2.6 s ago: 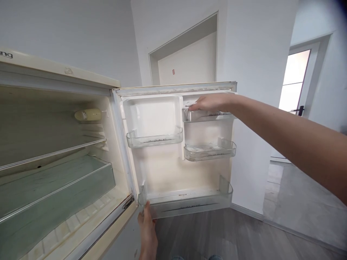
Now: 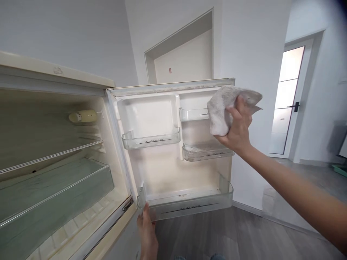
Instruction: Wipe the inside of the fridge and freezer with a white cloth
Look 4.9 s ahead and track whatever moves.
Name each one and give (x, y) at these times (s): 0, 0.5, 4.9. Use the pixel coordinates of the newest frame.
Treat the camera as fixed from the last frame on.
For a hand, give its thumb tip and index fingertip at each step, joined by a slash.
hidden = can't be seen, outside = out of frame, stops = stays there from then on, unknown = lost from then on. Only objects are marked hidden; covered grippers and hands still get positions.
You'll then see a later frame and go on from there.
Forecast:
white cloth: (228, 108) (190, 118) (191, 137)
right hand: (216, 128)/(222, 108) (184, 133)/(179, 113) (197, 139)/(189, 135)

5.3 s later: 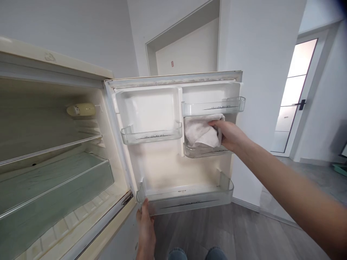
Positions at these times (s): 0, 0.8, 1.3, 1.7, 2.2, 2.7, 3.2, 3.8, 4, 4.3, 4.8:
white cloth: (203, 132) (229, 132) (207, 127) (194, 130) (210, 123) (211, 129) (196, 128) (195, 137) (200, 137) (206, 136) (190, 147)
right hand: (206, 124)/(206, 123) (239, 124)/(237, 121) (210, 132)/(200, 126) (200, 136)/(185, 131) (221, 128)/(213, 130) (218, 134)/(219, 136) (200, 129)/(200, 132) (199, 143)/(199, 146) (210, 140)/(212, 143) (215, 135)/(222, 140) (200, 157)/(190, 156)

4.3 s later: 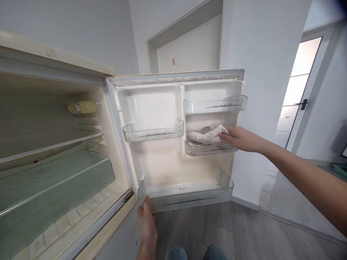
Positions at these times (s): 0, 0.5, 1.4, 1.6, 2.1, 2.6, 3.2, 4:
white cloth: (208, 135) (192, 146) (226, 138) (274, 138) (222, 184) (190, 164) (227, 164) (245, 181)
right hand: (217, 134)/(224, 139) (201, 156)/(192, 155) (243, 143)/(239, 138) (281, 135)/(265, 139) (224, 172)/(220, 173) (201, 154)/(191, 148) (240, 156)/(230, 148) (263, 176)/(252, 168)

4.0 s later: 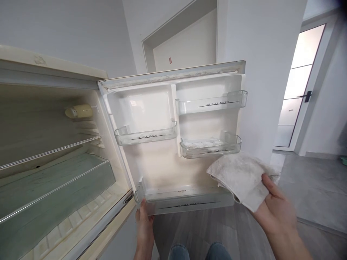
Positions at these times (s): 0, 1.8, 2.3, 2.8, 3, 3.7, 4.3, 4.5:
white cloth: (242, 179) hidden (188, 210) (129, 165) (127, 161) (165, 158) (152, 170) (160, 151)
left hand: (143, 198)/(145, 198) (167, 228)/(165, 219) (136, 194)/(128, 186) (137, 195)/(142, 193) (138, 195)/(143, 193) (140, 194)/(143, 192) stops

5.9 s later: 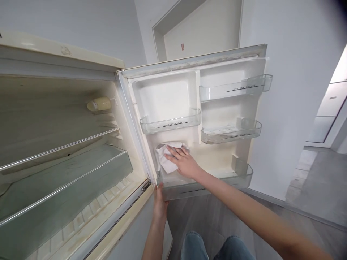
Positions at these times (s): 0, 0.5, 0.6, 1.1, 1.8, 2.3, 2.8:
white cloth: (169, 156) (185, 165) (190, 161) (205, 151) (218, 146) (182, 154) (178, 165)
right hand: (178, 165)/(165, 155) (198, 170)/(181, 164) (205, 167)/(187, 160) (213, 156)/(206, 144) (217, 151)/(221, 136) (187, 164)/(179, 149) (183, 168)/(174, 169)

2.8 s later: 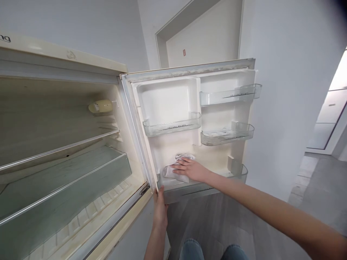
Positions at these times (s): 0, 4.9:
white cloth: (178, 169) (222, 167)
right hand: (182, 173)/(173, 173) (226, 166)/(226, 169)

